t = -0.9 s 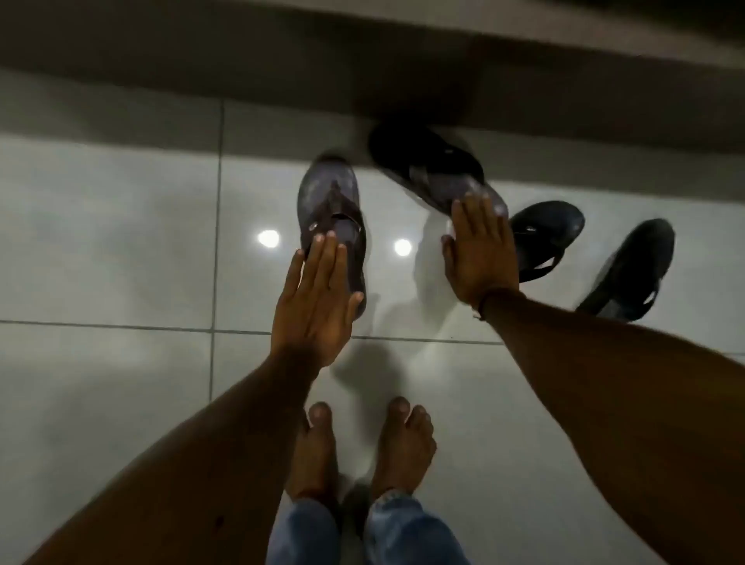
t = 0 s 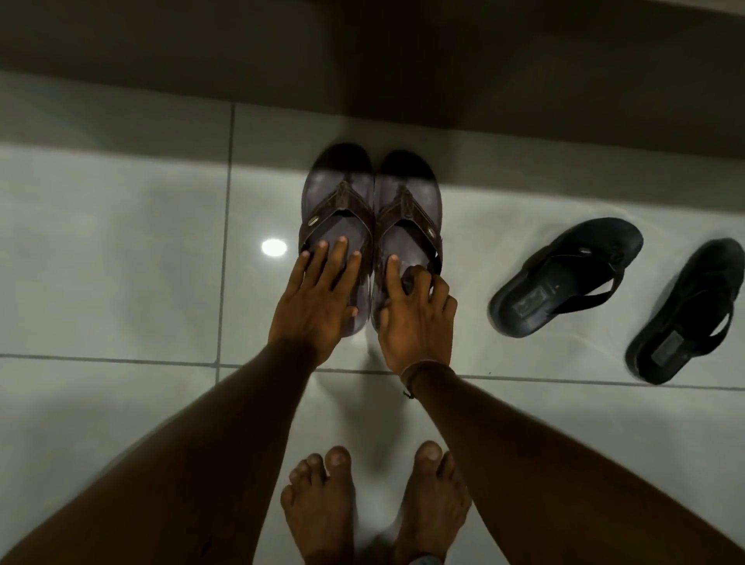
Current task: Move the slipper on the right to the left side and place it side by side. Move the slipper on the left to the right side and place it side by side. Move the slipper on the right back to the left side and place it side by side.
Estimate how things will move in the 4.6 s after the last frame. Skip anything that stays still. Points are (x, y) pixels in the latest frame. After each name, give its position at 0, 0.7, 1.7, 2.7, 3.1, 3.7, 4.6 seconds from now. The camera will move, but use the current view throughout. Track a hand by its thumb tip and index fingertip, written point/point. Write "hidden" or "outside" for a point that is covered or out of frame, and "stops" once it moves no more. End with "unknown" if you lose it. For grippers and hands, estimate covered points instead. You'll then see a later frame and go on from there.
brown flip-flop: (338, 239) (335, 245) (335, 245) (335, 245) (335, 245) (329, 259) (321, 280)
brown flip-flop: (407, 241) (407, 246) (407, 246) (407, 246) (407, 246) (397, 261) (390, 284)
black flip-flop: (566, 276) (566, 276) (641, 246) (646, 250) stops
black flip-flop: (689, 311) (689, 311) (725, 254) (702, 257) stops
left hand: (356, 308)/(353, 249) (394, 335)/(395, 282) (651, 283)/(630, 253) (595, 339)/(575, 297) (339, 334)/(318, 297) (328, 328)/(310, 276) (326, 351)/(307, 298)
right hand: (383, 311)/(402, 261) (470, 344)/(491, 291) (693, 311)/(711, 272) (668, 347)/(686, 309) (427, 329)/(434, 289) (390, 337)/(405, 291) (381, 359)/(397, 312)

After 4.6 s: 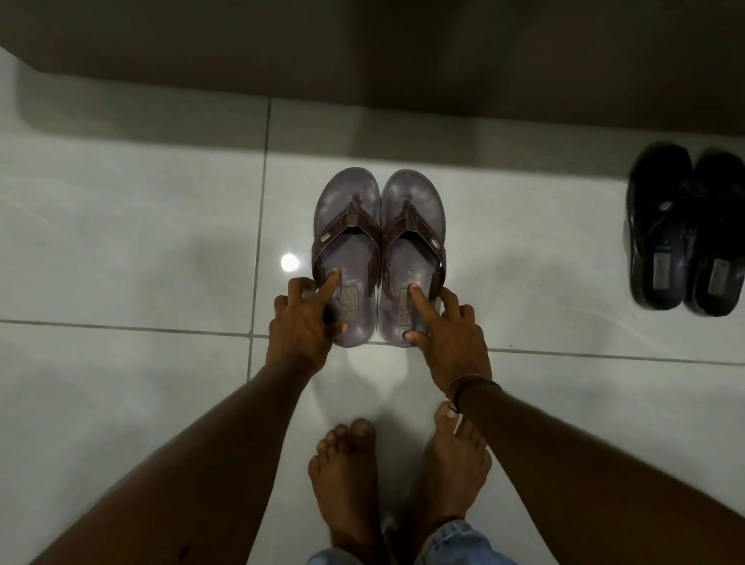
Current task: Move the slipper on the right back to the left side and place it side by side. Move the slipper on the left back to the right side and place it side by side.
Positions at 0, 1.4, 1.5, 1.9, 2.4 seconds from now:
brown flip-flop: (347, 255) (406, 252) stops
brown flip-flop: (412, 256) (448, 256) stops
black flip-flop: (660, 226) (628, 253) (616, 259) (607, 264) (606, 269)
black flip-flop: (718, 232) (679, 257) (667, 264) (659, 270) (660, 275)
left hand: (352, 320)/(334, 271) (639, 321)/(637, 268) (627, 327)/(623, 276) (616, 332)/(612, 281) (618, 337)/(612, 285)
right hand: (404, 328)/(418, 285) (694, 315)/(699, 278) (686, 322)/(689, 285) (675, 330)/(682, 291) (675, 336)/(681, 296)

